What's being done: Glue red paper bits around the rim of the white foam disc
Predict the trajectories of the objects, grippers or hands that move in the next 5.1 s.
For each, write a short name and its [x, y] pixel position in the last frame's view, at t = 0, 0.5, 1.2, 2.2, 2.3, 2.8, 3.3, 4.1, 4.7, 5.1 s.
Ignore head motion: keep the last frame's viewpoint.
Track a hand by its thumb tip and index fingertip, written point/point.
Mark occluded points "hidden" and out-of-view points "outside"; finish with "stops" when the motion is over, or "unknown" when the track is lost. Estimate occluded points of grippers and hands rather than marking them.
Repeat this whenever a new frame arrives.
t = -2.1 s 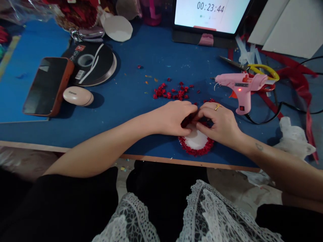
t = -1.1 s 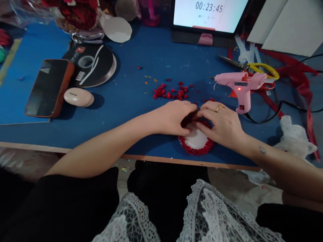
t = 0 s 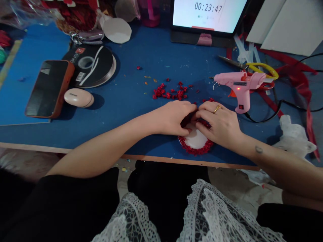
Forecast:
small red paper bit: hidden hidden hidden hidden hidden hidden hidden [202, 94] [207, 108] [205, 110]
left hand: [188, 129]/[187, 122] [187, 129]/[187, 122] [188, 129]/[187, 122] [188, 129]/[187, 122] [188, 129]/[188, 122] [192, 113]/[188, 105] [183, 98]/[183, 95] [201, 93]/[198, 95] [206, 111]/[207, 111] [203, 110]/[204, 110]
right hand: [197, 119]/[194, 120] [196, 119]/[194, 120] [196, 119]/[194, 120] [196, 119]/[194, 119] [197, 117]/[195, 118] [211, 107]/[208, 112] [210, 108]/[210, 112] [205, 107]/[202, 104] [203, 115]/[206, 115] [208, 114]/[208, 114]

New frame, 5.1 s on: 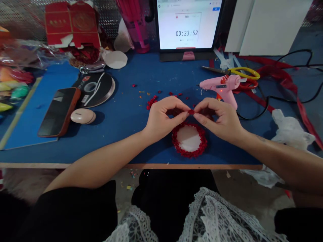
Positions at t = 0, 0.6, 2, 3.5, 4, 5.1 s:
pink hot glue gun: [222, 85] [222, 85] [222, 85] [230, 95] [230, 95] [235, 84]
small red paper bit: [191, 112] [193, 114] [180, 98] [183, 102] [183, 102] [180, 97]
left hand: [190, 113]/[190, 113] [191, 118]/[193, 115] [178, 100]/[178, 103] [182, 105]/[181, 107] [180, 105]/[181, 107] [180, 101]/[179, 102]
right hand: [194, 116]/[194, 116] [197, 115]/[197, 116] [215, 103]/[235, 106] [224, 111]/[224, 115] [224, 111]/[228, 117] [224, 101]/[222, 101]

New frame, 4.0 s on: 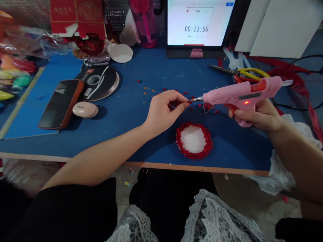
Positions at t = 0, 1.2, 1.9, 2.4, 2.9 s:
pink hot glue gun: [245, 96] [249, 85] [240, 85] stops
left hand: [187, 104]/[188, 106] [188, 99]/[186, 100] [190, 103]/[192, 106] [194, 121]/[198, 125] [198, 126]/[198, 132]
right hand: [235, 113]/[238, 119] [234, 102]/[231, 102] unknown

